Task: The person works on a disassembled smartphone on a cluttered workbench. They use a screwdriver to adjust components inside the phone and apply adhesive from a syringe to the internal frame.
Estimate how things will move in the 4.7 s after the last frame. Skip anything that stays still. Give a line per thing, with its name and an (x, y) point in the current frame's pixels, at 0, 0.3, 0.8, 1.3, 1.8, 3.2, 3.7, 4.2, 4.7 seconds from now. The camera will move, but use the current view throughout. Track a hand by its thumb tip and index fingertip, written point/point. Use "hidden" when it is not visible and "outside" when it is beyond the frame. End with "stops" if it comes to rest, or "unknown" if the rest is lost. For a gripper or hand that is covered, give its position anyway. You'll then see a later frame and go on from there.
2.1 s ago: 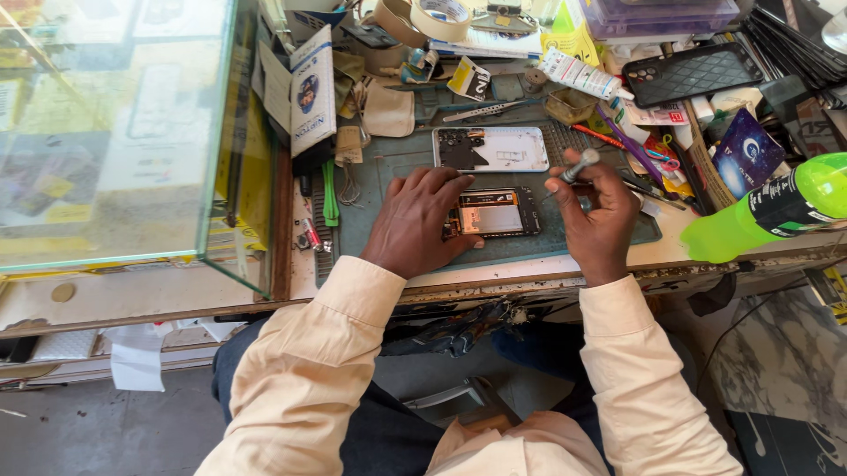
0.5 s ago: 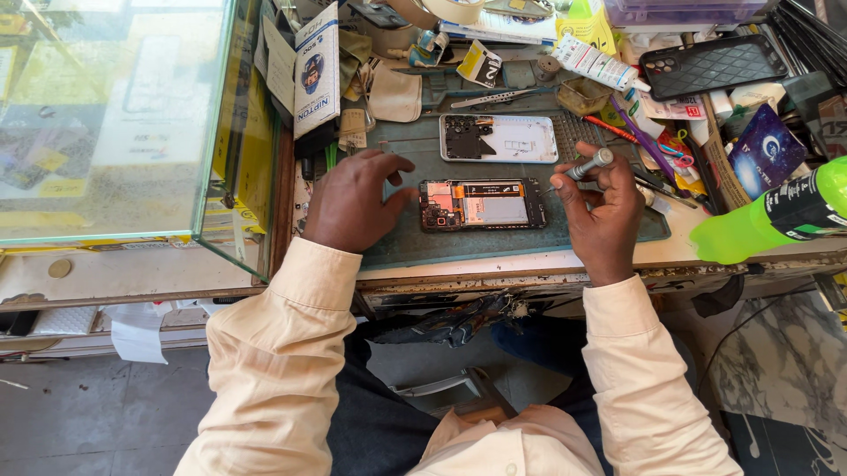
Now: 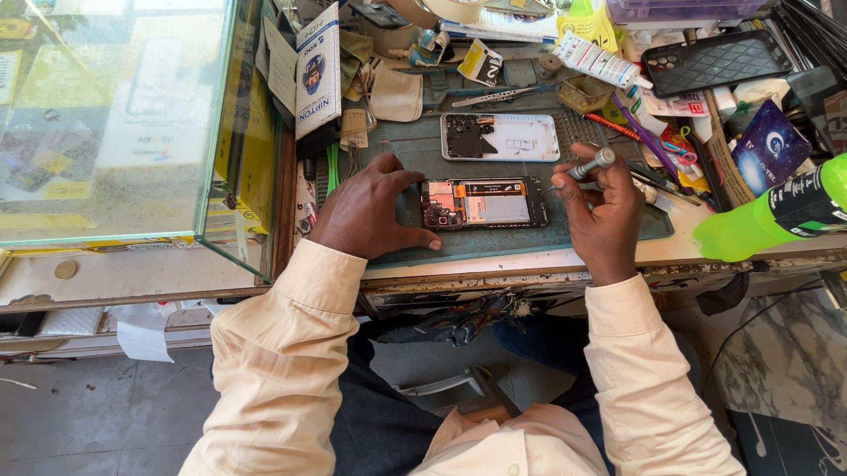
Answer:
right hand: (556, 178)/(576, 149) (554, 177)/(575, 147) (548, 176)/(595, 125) (548, 176)/(601, 128) (552, 175)/(585, 131) (559, 175)/(591, 135) (564, 171)/(597, 128) (561, 177)/(595, 134) (554, 173)/(598, 123)

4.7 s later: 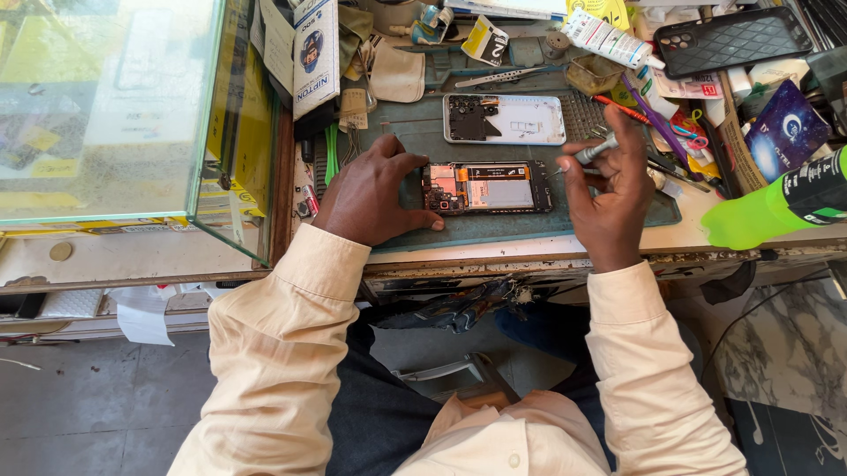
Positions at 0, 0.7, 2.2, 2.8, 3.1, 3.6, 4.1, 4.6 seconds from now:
right hand: (563, 160)/(611, 107) (565, 156)/(620, 107) (571, 160)/(629, 109) (585, 156)/(655, 112) (575, 160)/(636, 109) stops

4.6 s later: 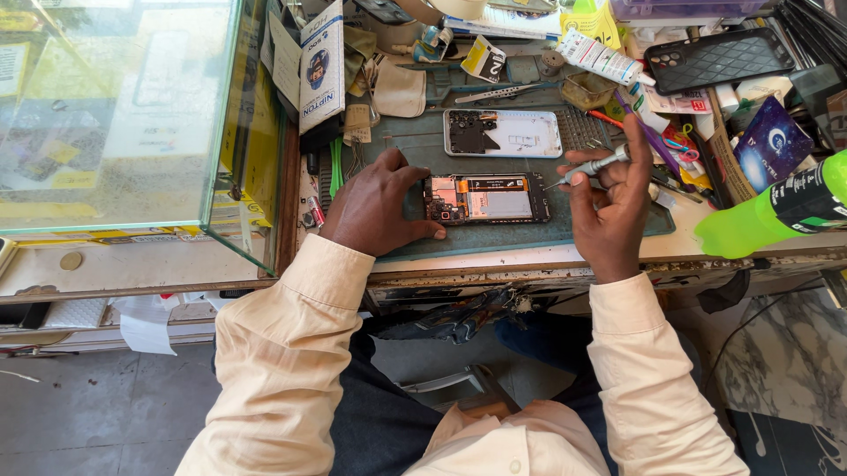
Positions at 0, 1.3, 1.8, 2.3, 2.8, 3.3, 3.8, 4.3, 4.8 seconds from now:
small silver precision screwdriver: (594, 165) (592, 168) (595, 167) (599, 118) (597, 113) (592, 142) (577, 142) stops
right hand: (574, 170)/(631, 124) (575, 176)/(623, 128) (575, 173)/(633, 128) (571, 120)/(583, 115) (577, 110)/(583, 109) (560, 148)/(602, 115) (548, 149)/(589, 99) (549, 146)/(586, 105) (547, 150)/(587, 108)

